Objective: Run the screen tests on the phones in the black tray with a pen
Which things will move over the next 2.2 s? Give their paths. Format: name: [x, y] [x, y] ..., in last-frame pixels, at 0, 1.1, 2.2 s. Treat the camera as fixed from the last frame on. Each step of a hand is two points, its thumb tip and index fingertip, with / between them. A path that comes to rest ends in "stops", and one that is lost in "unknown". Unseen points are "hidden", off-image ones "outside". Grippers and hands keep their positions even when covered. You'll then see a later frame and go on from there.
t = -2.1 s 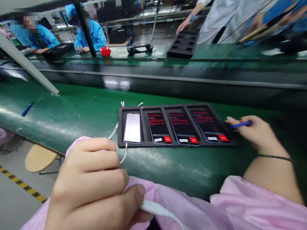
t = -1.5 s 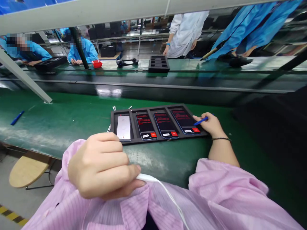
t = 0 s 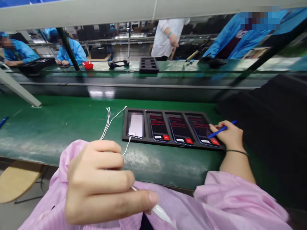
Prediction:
blue pen: [222, 129] [148, 138] [142, 133]
white earphone cable with inline remote: [158, 210] [126, 130] [147, 148]
left hand: [145, 188]/[153, 195] [138, 145]/[126, 156] [139, 142]/[138, 147]
right hand: [208, 121]/[220, 128] [141, 129]/[136, 127] [132, 127]/[141, 126]

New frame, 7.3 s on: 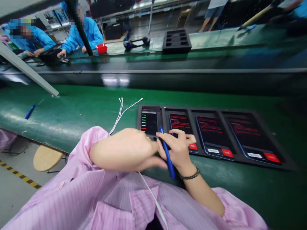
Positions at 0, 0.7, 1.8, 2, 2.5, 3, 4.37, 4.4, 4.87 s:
blue pen: [167, 152] [167, 151] [169, 152] [167, 149] [166, 146] [199, 137] [253, 157] [246, 156] [177, 127]
black tray of phones: [205, 135] [205, 135] [205, 135] [205, 135] [205, 135] [205, 135] [168, 136] [168, 138] [165, 139]
white earphone cable with inline remote: [156, 201] [155, 199] [146, 191] [147, 192] [145, 192] [135, 195] [158, 210] [158, 210] [160, 202]
left hand: [165, 164]/[150, 156] [145, 147]/[140, 148] [144, 147]/[145, 157] [145, 147]/[145, 157] [146, 147]/[143, 157] [148, 154]/[143, 162] [146, 161]/[142, 168] [147, 160]/[142, 167] [148, 156]/[142, 163]
right hand: [158, 139]/[155, 135] [157, 139]/[154, 134] [153, 147]/[156, 138] [150, 147]/[154, 136] [151, 144]/[154, 135] [188, 129]/[192, 121] [235, 138]/[228, 139] [228, 137]/[222, 137] [161, 123]/[163, 123]

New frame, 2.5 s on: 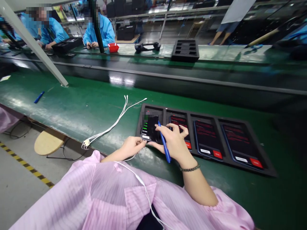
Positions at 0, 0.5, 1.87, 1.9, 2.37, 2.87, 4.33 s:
blue pen: [164, 142] [195, 136] [239, 157] [234, 155] [176, 126] [165, 125] hidden
black tray of phones: [199, 136] [199, 136] [167, 133] [167, 135] [164, 136] stops
white earphone cable with inline remote: [140, 180] [130, 180] [150, 194] [150, 195] [152, 190] [156, 195] [139, 187]
left hand: [146, 141]/[142, 149] [147, 146]/[141, 154] [145, 152]/[139, 159] [145, 152]/[139, 159] [147, 149]/[140, 154] [144, 146]/[139, 154] [139, 179]/[142, 184]
right hand: [151, 138]/[155, 131] [186, 128]/[190, 122] [226, 138]/[220, 141] [220, 137]/[215, 138] [162, 121]/[164, 121] [154, 121]/[158, 122] unknown

